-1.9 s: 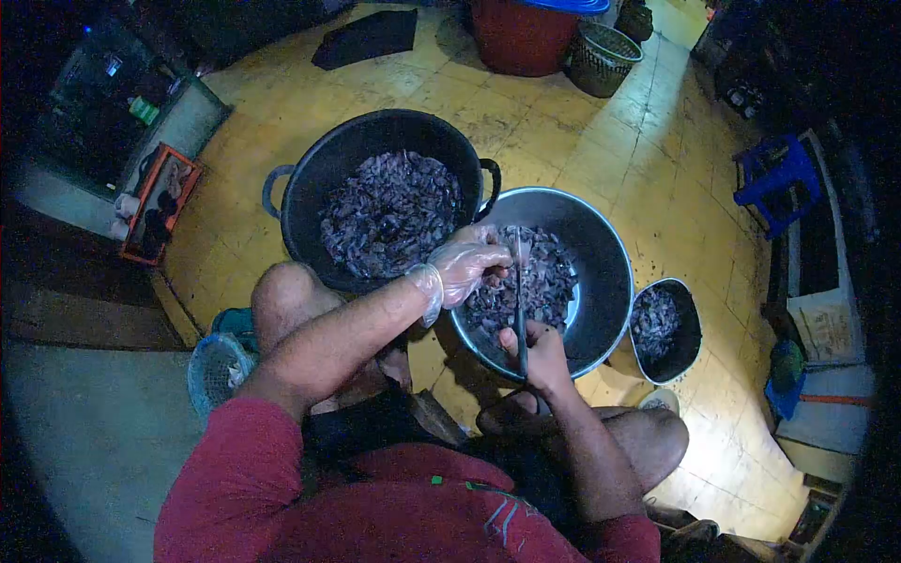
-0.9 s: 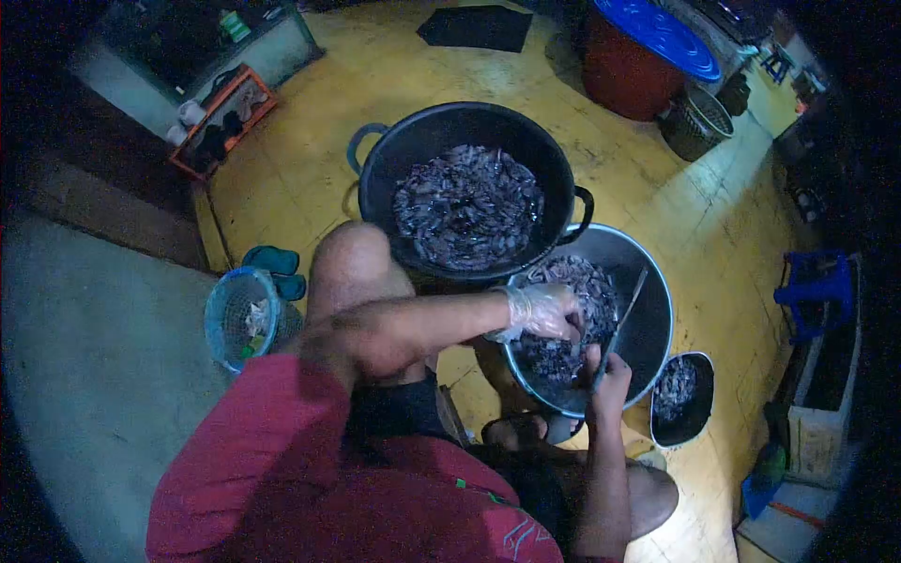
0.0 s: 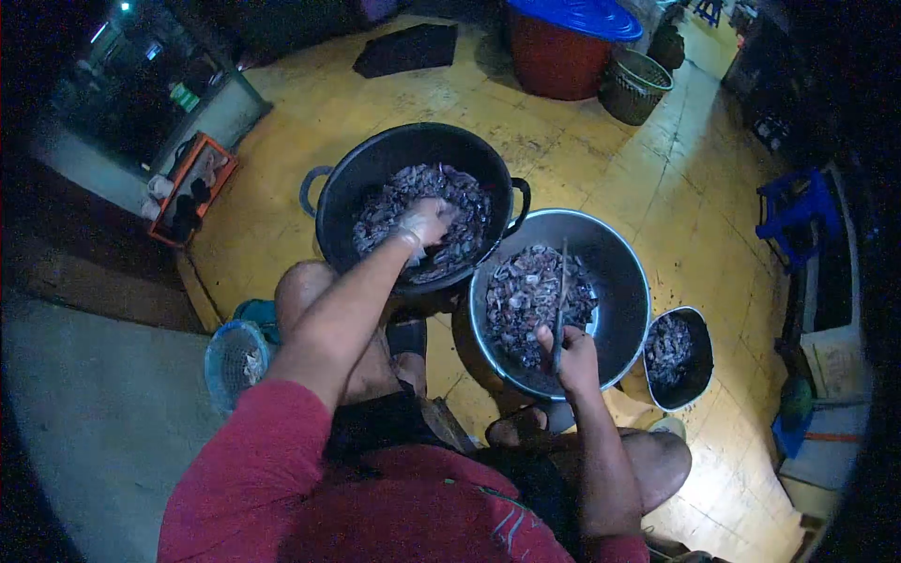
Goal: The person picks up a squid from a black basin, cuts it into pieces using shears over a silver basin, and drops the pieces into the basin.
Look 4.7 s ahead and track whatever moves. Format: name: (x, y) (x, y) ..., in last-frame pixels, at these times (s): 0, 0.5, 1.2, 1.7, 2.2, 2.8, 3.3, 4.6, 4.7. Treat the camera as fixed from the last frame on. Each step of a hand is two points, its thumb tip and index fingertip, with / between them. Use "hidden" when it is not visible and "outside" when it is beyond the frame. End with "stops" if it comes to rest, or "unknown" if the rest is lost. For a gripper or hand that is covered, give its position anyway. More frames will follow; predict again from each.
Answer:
black-handled shears: (560, 312) (547, 319) (561, 317) (546, 321) (554, 319) (542, 323) (587, 305) (545, 323) (542, 326)
small purple squid: (446, 215) (545, 272) (546, 261) (544, 267) (541, 258) (537, 272) (536, 301) hidden hidden
left hand: (453, 216)/(453, 222) (541, 267)/(534, 263) (537, 259)/(533, 253) (536, 271)/(532, 268) (536, 265)/(532, 258) (533, 290)/(528, 281) (531, 309)/(539, 300) (521, 266)/(531, 271) (529, 271)/(533, 280)
right hand: (539, 331)/(554, 353) (527, 341)/(531, 341) (535, 339)/(541, 345) (526, 343)/(540, 359) (531, 340)/(535, 346) (520, 344)/(538, 363) (555, 322)/(559, 335) (524, 341)/(533, 346) (520, 345)/(533, 345)

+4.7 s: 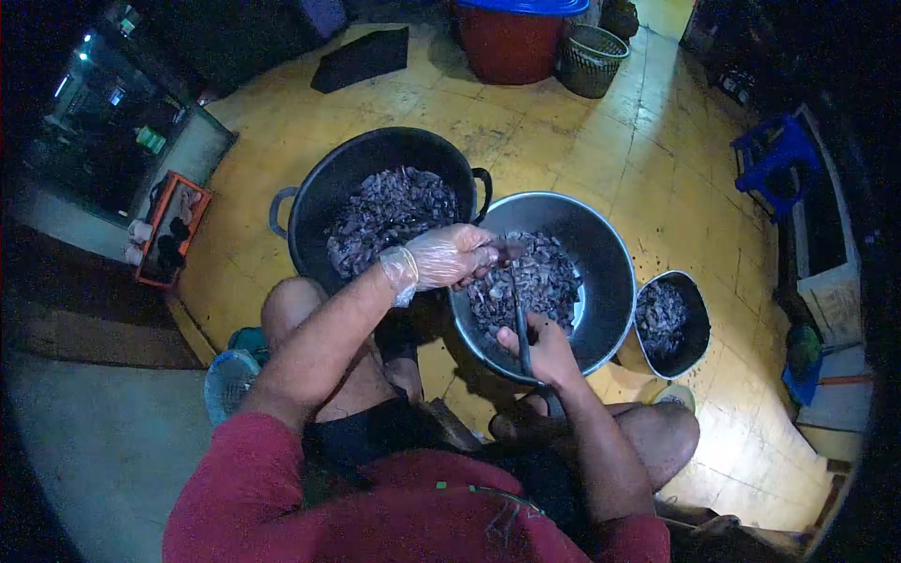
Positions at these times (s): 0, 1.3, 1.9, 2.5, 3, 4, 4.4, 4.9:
black-handled shears: (520, 312) (523, 302) (519, 307) (526, 311) (547, 294) (529, 316) (521, 310) (535, 299)
small purple squid: hidden hidden hidden hidden hidden (469, 192) (518, 252) (512, 254)
left hand: (495, 258)/(501, 267) (498, 265)/(497, 257) (499, 251)/(492, 244) (503, 276)/(499, 267) (411, 190)/(410, 192) (471, 193)/(477, 184) (510, 253)/(501, 247) (506, 260)/(505, 258)
right hand: (498, 334)/(514, 333) (502, 332)/(510, 336) (498, 335)/(511, 336) (505, 335)/(523, 346) (527, 321)/(539, 335) (506, 331)/(519, 336) (492, 341)/(503, 347) (507, 332)/(520, 340)

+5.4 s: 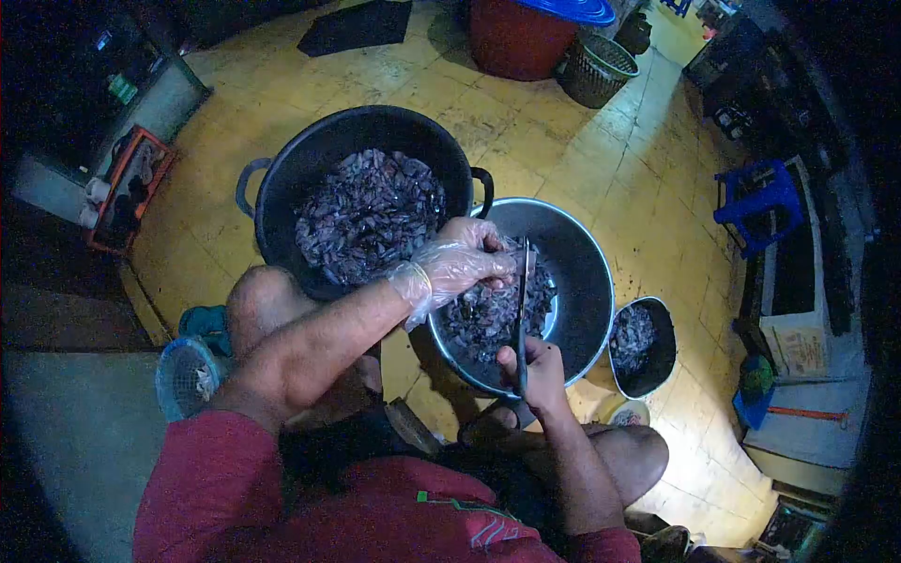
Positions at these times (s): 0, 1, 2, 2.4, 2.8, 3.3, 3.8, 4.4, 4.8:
black-handled shears: (522, 317) (524, 320) (551, 312) (543, 309) (541, 312) (516, 320) (560, 312) (547, 308) (538, 306)
small purple squid: hidden hidden hidden hidden hidden hidden hidden (434, 222) (450, 180)
left hand: (514, 265)/(507, 262) (515, 270)/(509, 266) (396, 211)/(396, 210) (326, 236)/(326, 227) (325, 234)/(322, 226) (413, 179)/(416, 174) (402, 222)/(420, 204) (432, 226)/(439, 216) (459, 172)/(463, 176)
right hand: (498, 351)/(509, 364) (495, 352)/(508, 359) (525, 332)/(533, 347) (515, 333)/(526, 344) (515, 339)/(530, 352) (496, 346)/(510, 356) (535, 333)/(530, 339) (524, 331)/(523, 337) (515, 333)/(521, 344)

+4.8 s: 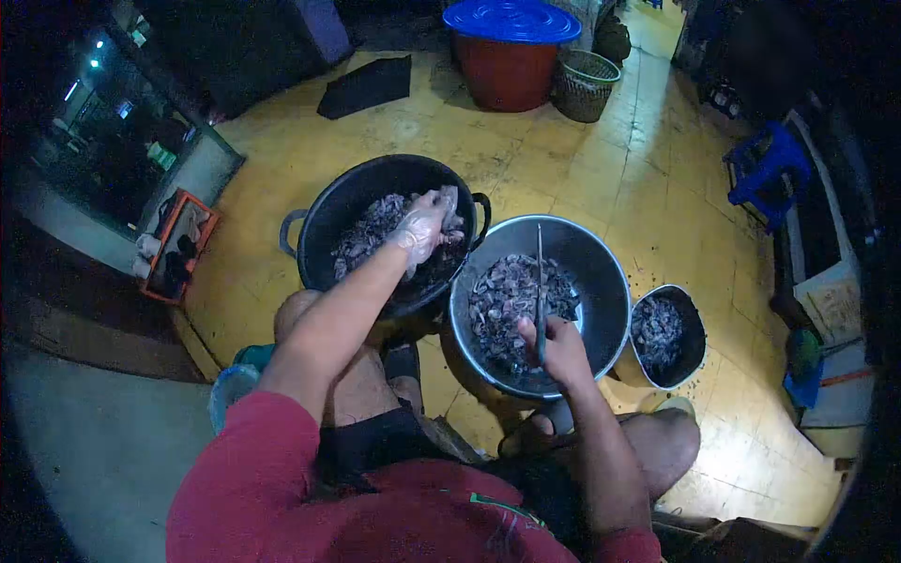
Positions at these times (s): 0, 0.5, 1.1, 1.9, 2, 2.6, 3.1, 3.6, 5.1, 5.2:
black-handled shears: (541, 300) (528, 310) (538, 306) (525, 314) (528, 316) (526, 313) (531, 312) (525, 312) (557, 300) (559, 302)
small purple squid: (448, 204) (511, 264) (517, 266) (512, 264) (520, 274) (513, 262) (521, 265) (515, 260) hidden hidden
left hand: (453, 196)/(458, 199) (511, 260)/(504, 256) (514, 269)/(513, 266) (509, 266)/(506, 259) (513, 279)/(512, 272) (510, 259)/(506, 254) (509, 273)/(509, 270) (508, 256)/(504, 251) (424, 233)/(431, 229) (405, 258)/(412, 252)
right hand: (522, 326)/(533, 338) (510, 332)/(518, 344) (513, 334)/(524, 342) (504, 340)/(519, 351) (506, 339)/(520, 351) (506, 337)/(513, 344) (507, 339)/(522, 348) (505, 335)/(516, 346) (536, 316)/(545, 339) (537, 320)/(551, 338)

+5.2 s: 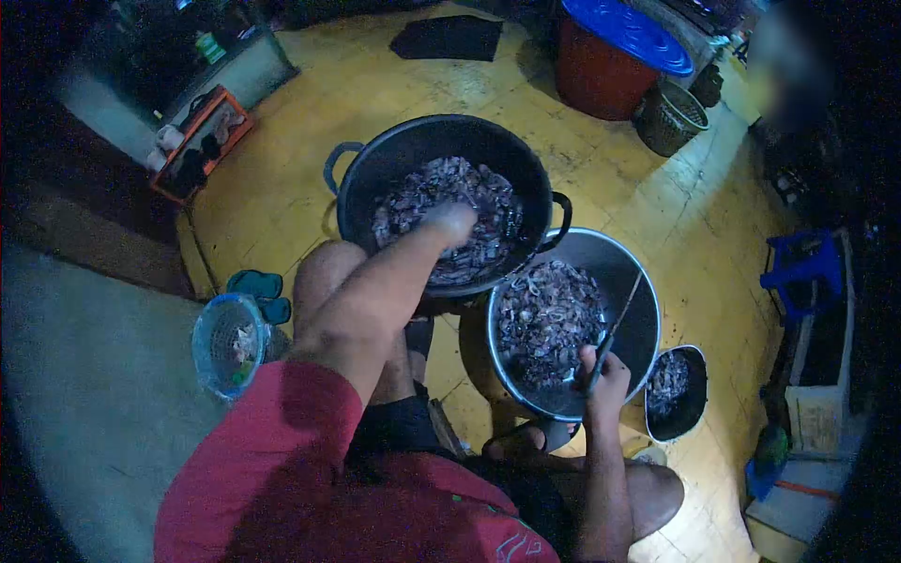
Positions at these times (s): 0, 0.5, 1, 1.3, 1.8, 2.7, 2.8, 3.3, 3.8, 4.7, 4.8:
black-handled shears: (611, 338) (602, 329) (575, 343) (578, 340) (589, 338) (608, 338) (620, 339) (606, 336) (600, 333) (580, 336) (578, 336)
small purple squid: hidden (479, 224) (574, 281) (583, 284) (590, 287) (573, 338) (554, 351) hidden hidden hidden hidden
small purple squid: hidden hidden hidden hidden hidden hidden hidden hidden (470, 250) (585, 282) (586, 278)
left hand: (458, 232)/(465, 226) (475, 222)/(468, 222) (579, 281)/(568, 281) (584, 287)/(570, 287) (583, 288)/(575, 287) (559, 346)/(548, 338) (548, 353)/(537, 341) (470, 242)/(473, 240) (477, 240)/(472, 239) (586, 289)/(584, 287) (586, 280)/(581, 276)
right hand: (586, 349)/(590, 369) (576, 348)/(579, 368) (553, 365)/(550, 369) (553, 364)/(555, 375) (565, 360)/(563, 364) (581, 352)/(584, 371) (593, 348)/(592, 369) (582, 348)/(582, 364) (573, 351)/(575, 365) (553, 361)/(556, 367) (552, 360)/(558, 368)

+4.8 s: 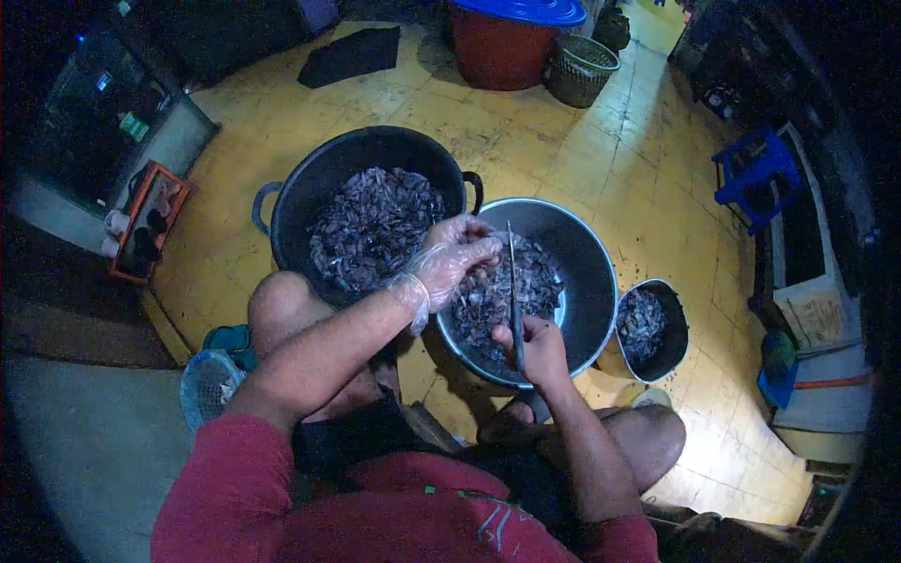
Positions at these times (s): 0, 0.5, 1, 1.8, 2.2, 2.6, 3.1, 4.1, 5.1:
black-handled shears: (515, 301) (512, 304) (517, 307) (535, 293) (527, 292) (507, 308) (521, 300) (515, 305) (555, 291)
small purple squid: hidden hidden hidden hidden (390, 224) (481, 219) (510, 239) (510, 247) (493, 253)
left hand: (497, 244)/(494, 241) (497, 258)/(489, 249) (495, 249)/(484, 243) (379, 242)/(381, 238) (399, 223)/(387, 223) (481, 222)/(477, 220) (502, 244)/(497, 235) (504, 249)/(496, 242) (493, 259)/(495, 250)
right hand: (494, 331)/(507, 337) (491, 335)/(507, 346) (495, 333)/(501, 337) (512, 318)/(514, 328) (507, 319)/(510, 328) (491, 333)/(500, 343) (502, 327)/(509, 336) (495, 331)/(509, 348) (530, 305)/(535, 325)

